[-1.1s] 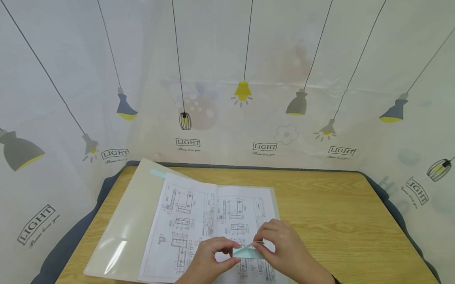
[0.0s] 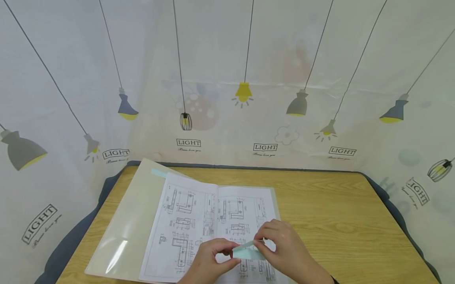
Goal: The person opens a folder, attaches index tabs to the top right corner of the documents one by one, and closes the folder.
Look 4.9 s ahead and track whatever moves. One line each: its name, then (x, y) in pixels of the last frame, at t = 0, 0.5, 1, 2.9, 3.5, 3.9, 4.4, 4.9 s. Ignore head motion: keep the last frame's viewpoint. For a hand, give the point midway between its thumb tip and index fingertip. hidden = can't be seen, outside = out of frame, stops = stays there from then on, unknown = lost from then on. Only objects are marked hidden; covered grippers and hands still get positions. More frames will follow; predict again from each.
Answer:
light blue index tab: (246, 246) (246, 244) (260, 228) (269, 211) stops
pad of light blue index tabs: (247, 254) (247, 255) (250, 272) hidden hidden hidden hidden hidden
left hand: (242, 247) (241, 248) (244, 263) outside (241, 239) (235, 225) (225, 221) (222, 224)
right hand: (253, 238) (255, 236) (263, 223) (274, 206) (277, 205) (276, 205) (275, 205) (272, 202)

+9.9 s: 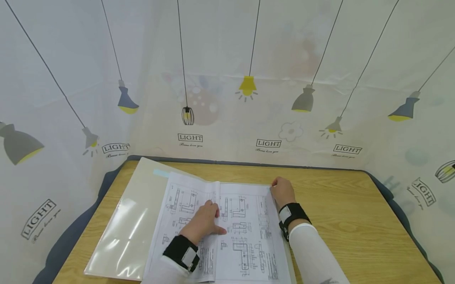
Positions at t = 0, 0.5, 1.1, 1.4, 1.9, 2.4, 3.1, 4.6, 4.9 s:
left hand: (223, 221) (223, 221) (223, 221) (223, 221) (223, 221) (226, 221) (260, 206) (273, 199) (276, 198)
right hand: (271, 184) (274, 184) (276, 188) stops

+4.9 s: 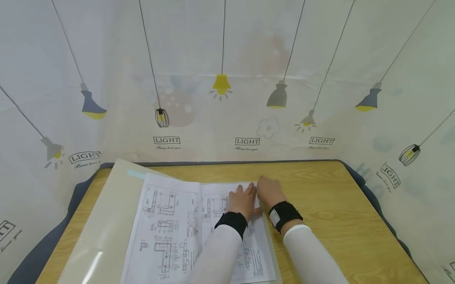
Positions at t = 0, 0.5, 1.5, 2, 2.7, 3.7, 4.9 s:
left hand: (258, 195) (256, 195) (248, 193) (254, 196) (254, 197) (221, 209) (201, 220)

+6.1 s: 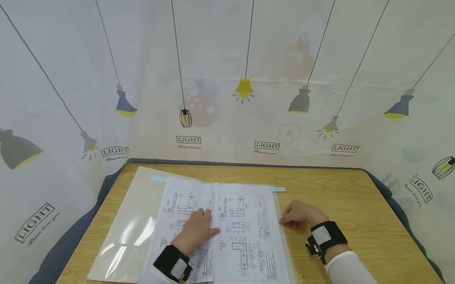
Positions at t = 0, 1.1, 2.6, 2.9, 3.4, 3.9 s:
light blue index tab: (277, 189) (277, 189) (277, 189) (277, 189) (278, 185) (244, 168)
technical drawing page: (250, 231) (250, 231) (250, 229) (250, 226) (251, 219) (220, 222)
left hand: (218, 219) (226, 228) (247, 264) (247, 258) (242, 242) (208, 230)

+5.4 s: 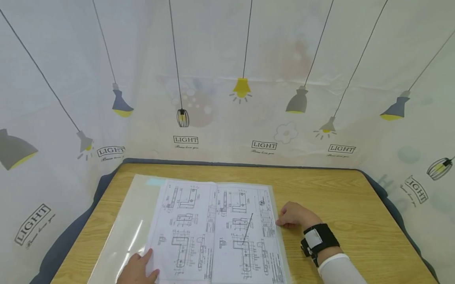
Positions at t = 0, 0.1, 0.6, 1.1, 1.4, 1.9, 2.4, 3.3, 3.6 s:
left hand: (159, 255) (160, 256) (161, 258) (162, 258) (165, 256) (191, 244) (234, 234) (214, 223) (212, 227)

